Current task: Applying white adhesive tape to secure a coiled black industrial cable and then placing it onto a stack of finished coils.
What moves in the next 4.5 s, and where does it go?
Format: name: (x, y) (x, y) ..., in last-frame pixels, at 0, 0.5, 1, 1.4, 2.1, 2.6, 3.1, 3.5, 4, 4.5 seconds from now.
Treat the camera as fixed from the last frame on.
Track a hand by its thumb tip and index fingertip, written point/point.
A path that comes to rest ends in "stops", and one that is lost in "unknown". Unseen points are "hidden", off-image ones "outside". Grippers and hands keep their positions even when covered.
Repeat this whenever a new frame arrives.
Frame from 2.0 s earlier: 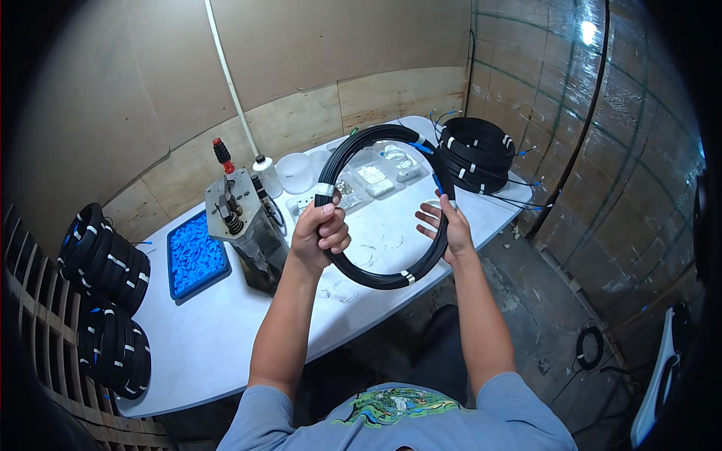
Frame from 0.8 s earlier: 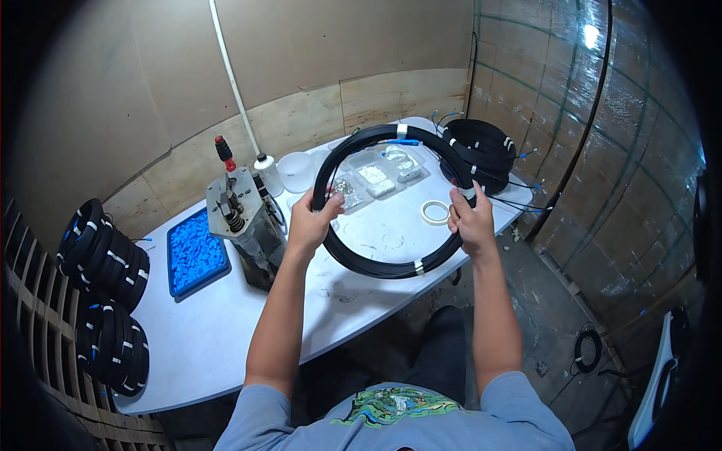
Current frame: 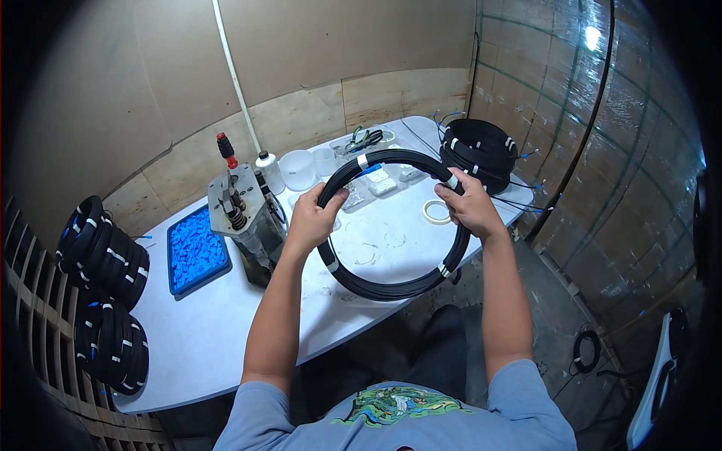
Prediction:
black cable coil with white tape bands: (394, 224) (395, 230) (382, 205) (388, 201) (391, 215) (390, 205) (393, 213) (397, 223) (388, 207) (390, 209)
left hand: (346, 193)/(341, 202) (354, 197)/(346, 201) (330, 189)/(326, 202) (331, 192)/(331, 204) (339, 200)/(329, 207) (334, 195)/(331, 204) (339, 193)/(336, 206) (353, 196)/(344, 200) (334, 191)/(329, 203) (333, 192)/(329, 205)
right hand: (434, 189)/(433, 180) (430, 195)/(430, 186) (437, 216)/(436, 209) (442, 209)/(443, 198) (452, 197)/(446, 184) (444, 207)/(450, 189) (447, 209)/(452, 188) (450, 202)/(449, 179) (451, 192)/(449, 184) (444, 208)/(454, 192)

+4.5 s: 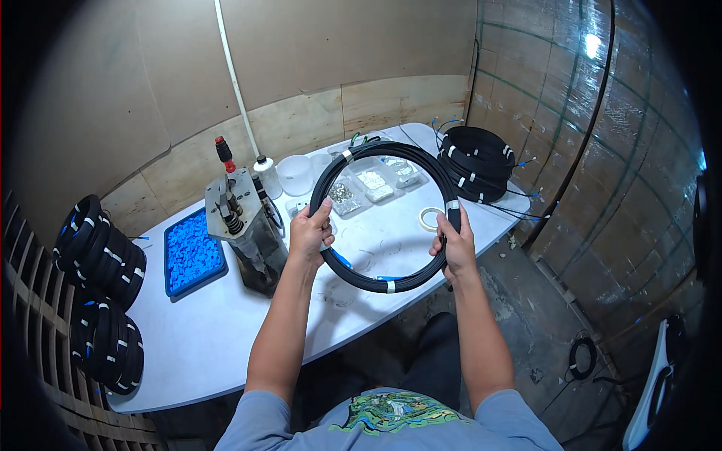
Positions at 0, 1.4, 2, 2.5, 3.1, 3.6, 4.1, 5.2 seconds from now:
black cable coil with white tape bands: (385, 216) (374, 210) (378, 212) (384, 259) (378, 228) (382, 229) (379, 264) (396, 263)
left hand: (329, 199)/(325, 211) (318, 205)/(313, 212) (320, 206)/(316, 216) (358, 221)/(348, 218) (323, 206)/(314, 217) (328, 212)/(324, 221) (373, 216)/(357, 218) (394, 221)/(372, 231)
right hand: (439, 216)/(449, 201) (429, 210)/(433, 212) (434, 214)/(438, 214) (421, 222)/(414, 208) (433, 222)/(434, 213) (436, 230)/(437, 213) (422, 242)/(418, 224) (423, 234)/(414, 215)

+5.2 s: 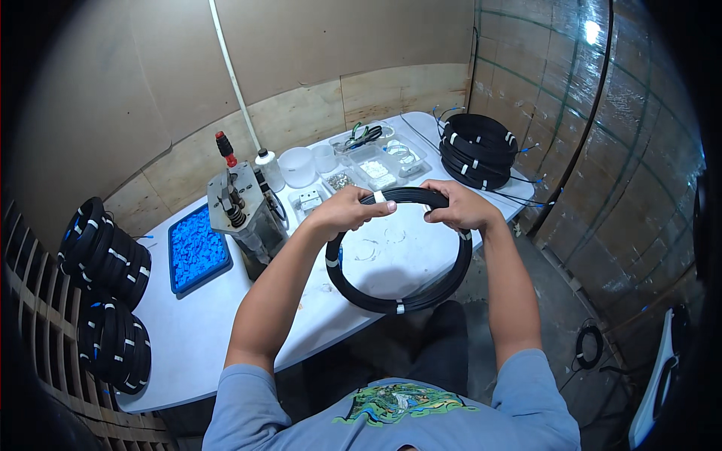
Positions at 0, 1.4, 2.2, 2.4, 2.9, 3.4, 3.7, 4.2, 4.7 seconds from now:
black cable coil with white tape bands: (398, 250) (390, 231) (382, 206) (382, 210) (387, 241) (368, 206) (375, 209) (380, 198) (380, 213)
left hand: (395, 208)/(373, 219) (347, 208)/(340, 203) (329, 198)/(321, 199) (332, 201)/(326, 201) (347, 228)/(341, 219) (313, 203)/(308, 202) (310, 199)/(306, 180) (311, 204)/(321, 216) (319, 197)/(323, 210)
right hand: (425, 221)/(416, 201) (433, 189)/(425, 183) (440, 200)/(439, 186) (444, 200)/(440, 185) (422, 214)/(416, 193) (428, 204)/(424, 199) (446, 194)/(453, 184) (445, 209)/(442, 207) (452, 203)/(440, 206)

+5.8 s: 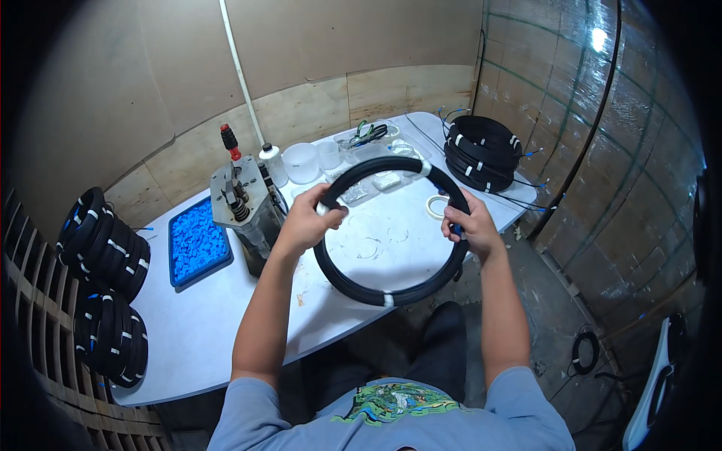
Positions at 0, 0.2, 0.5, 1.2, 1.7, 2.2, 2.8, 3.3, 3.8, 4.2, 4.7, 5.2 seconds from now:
black cable coil with white tape bands: (391, 231) (399, 241) (392, 221) (389, 212) (391, 215) (395, 236) (385, 219) (391, 223) (399, 245) (387, 234) (396, 199) (394, 209)
left hand: (349, 210)/(344, 201) (362, 216)/(357, 212) (344, 197)/(339, 203) (339, 191)/(330, 211) (337, 199)/(335, 215) (350, 215)/(342, 223) (303, 194)/(319, 213) (330, 198)/(335, 209) (360, 221)/(352, 222) (328, 203)/(332, 199) (290, 188)/(328, 210) (328, 200)/(334, 217)
right hand: (445, 210)/(441, 201) (437, 206)/(433, 196) (448, 198)/(440, 191) (452, 200)/(443, 202) (450, 209)/(446, 204) (430, 204)/(425, 182) (454, 213)/(446, 187) (446, 215)/(450, 199) (424, 216)/(419, 184) (449, 210)/(455, 196) (473, 215)/(453, 214) (452, 216)/(443, 223)

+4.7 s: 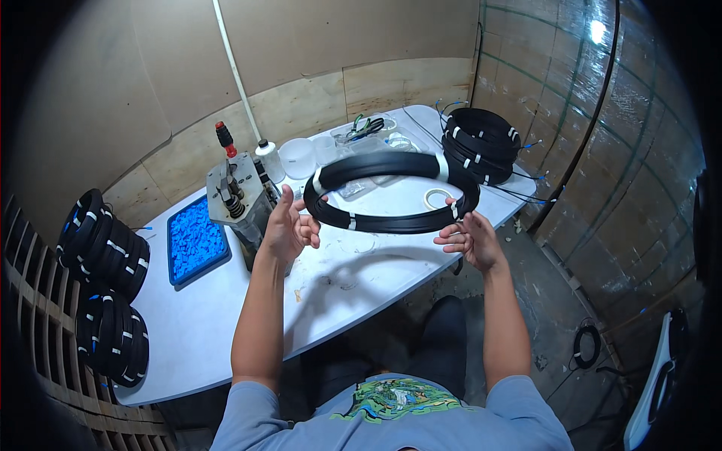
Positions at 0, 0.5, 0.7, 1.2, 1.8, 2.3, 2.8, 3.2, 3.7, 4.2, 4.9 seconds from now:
black cable coil with white tape bands: (391, 193) (390, 203) (380, 204) (383, 207) (379, 205) (385, 205) (392, 224) (389, 210) (388, 201) (394, 212) (382, 222)
left hand: (284, 184)/(323, 206) (322, 195)/(329, 212) (314, 192)/(323, 206) (323, 195)/(328, 209) (312, 189)/(319, 205) (323, 193)/(326, 209) (344, 197)/(339, 205) (320, 195)/(325, 216) (314, 192)/(322, 210) (337, 204)/(337, 206) (324, 203)/(322, 216)
right hand: (471, 209)/(450, 207) (449, 210)/(441, 216) (436, 215)/(433, 219) (434, 215)/(434, 225) (422, 245)/(434, 218) (430, 231)/(442, 214) (448, 208)/(448, 193) (448, 202)/(446, 182) (446, 209)/(449, 201) (452, 216)/(456, 200) (447, 206)/(440, 202)

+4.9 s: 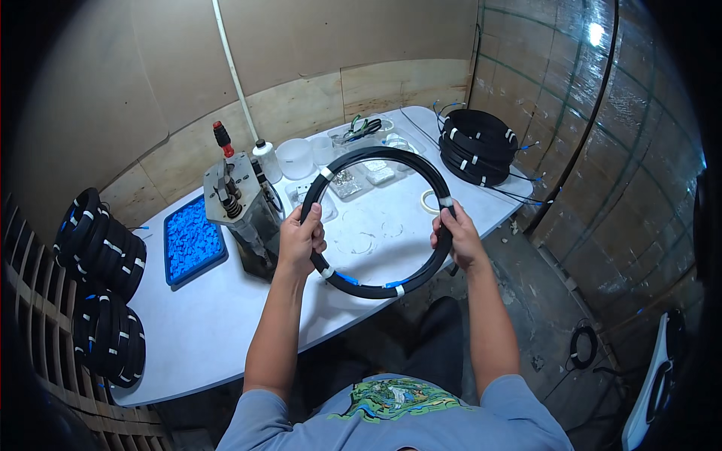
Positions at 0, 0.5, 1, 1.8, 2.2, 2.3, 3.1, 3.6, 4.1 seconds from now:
left hand: (320, 203)/(318, 217) (318, 202)/(319, 217) (320, 214)/(320, 202) (317, 222)/(313, 235) (307, 205)/(322, 220) (304, 205)/(320, 220) (327, 215)/(322, 233) (322, 213)/(320, 230) (315, 212)/(309, 210)
right hand: (443, 207)/(436, 202) (437, 199)/(438, 191) (442, 204)/(438, 198) (434, 231)/(441, 243) (440, 219)/(432, 219) (437, 224)/(431, 221) (434, 224)/(431, 226) (433, 218)/(428, 224) (444, 211)/(444, 204)

